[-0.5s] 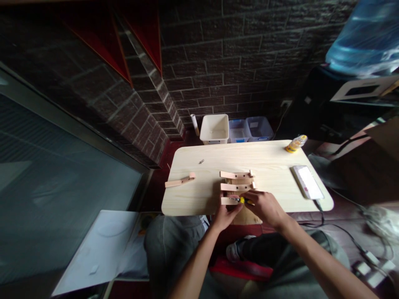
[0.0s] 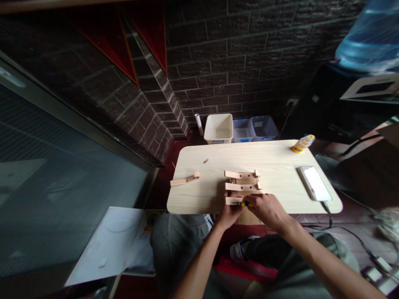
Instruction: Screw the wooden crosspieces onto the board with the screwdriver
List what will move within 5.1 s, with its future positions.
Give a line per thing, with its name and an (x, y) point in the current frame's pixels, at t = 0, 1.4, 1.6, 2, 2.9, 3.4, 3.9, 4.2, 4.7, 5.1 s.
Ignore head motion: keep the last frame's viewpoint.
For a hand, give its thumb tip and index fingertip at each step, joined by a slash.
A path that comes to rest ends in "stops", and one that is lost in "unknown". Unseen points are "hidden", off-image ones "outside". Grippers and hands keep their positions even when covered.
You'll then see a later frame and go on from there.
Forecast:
yellow and black screwdriver: (244, 203) (263, 196) (284, 190) (285, 198) (283, 206) (284, 206) (281, 206) (284, 197) (273, 198) (273, 198)
wooden crosspiece with end block: (236, 201) hidden (258, 206) (258, 205) (254, 200) (253, 199) (253, 199) (254, 201) (260, 200) (262, 200)
left hand: (246, 206)/(242, 197) (255, 206)/(257, 198) (251, 203)/(255, 200) (251, 202)/(254, 203) (249, 200)/(248, 202) (248, 201)/(246, 201) (248, 201)/(246, 202) (250, 202)/(247, 203) (260, 200)/(259, 200) (261, 201)/(257, 200)
right hand: (250, 204)/(244, 203) (262, 204)/(265, 205) (281, 199)/(281, 203) (282, 207)/(291, 212) (283, 216)/(287, 221) (283, 216)/(288, 221) (280, 215)/(287, 221) (279, 206)/(278, 206) (270, 207)/(265, 198) (269, 207)/(265, 202)

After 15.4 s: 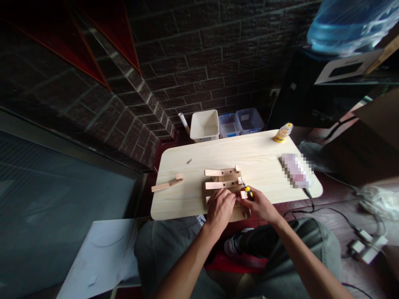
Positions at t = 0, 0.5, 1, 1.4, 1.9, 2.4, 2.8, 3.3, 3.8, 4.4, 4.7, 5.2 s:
yellow and black screwdriver: (248, 190) (249, 191) (248, 191) (248, 190) (247, 190) (248, 190) (249, 193) (249, 193) (247, 193) (248, 192) (249, 193) (257, 196)
right hand: (240, 200)/(239, 195) (241, 200)/(240, 196) (240, 198)/(240, 196) (240, 198)/(240, 195) (239, 199)/(239, 195) (240, 198)/(239, 194) (243, 200)/(240, 193) (242, 200)/(240, 195) (239, 199)/(240, 196) (239, 200)/(240, 197) (239, 200)/(240, 197) (252, 205)/(250, 193)

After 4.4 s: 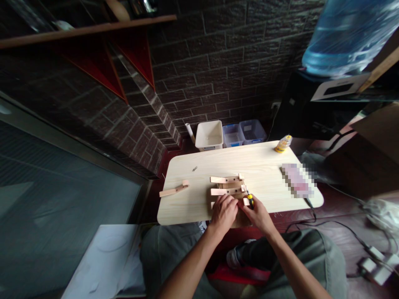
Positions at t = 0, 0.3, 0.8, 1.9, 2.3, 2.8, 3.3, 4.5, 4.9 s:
yellow and black screwdriver: (251, 198) (251, 198) (259, 200) (239, 196) (238, 199) (236, 197) (236, 200) stops
wooden crosspiece with end block: (244, 202) (244, 203) (239, 205) (212, 205) stops
right hand: (242, 204)/(243, 202) (242, 205)/(243, 202) (254, 208)/(252, 198) (239, 203)/(240, 200) (240, 203)/(238, 202) (239, 198)/(240, 199) (237, 203)/(236, 199) (238, 201)/(237, 200) (238, 204)/(232, 196)

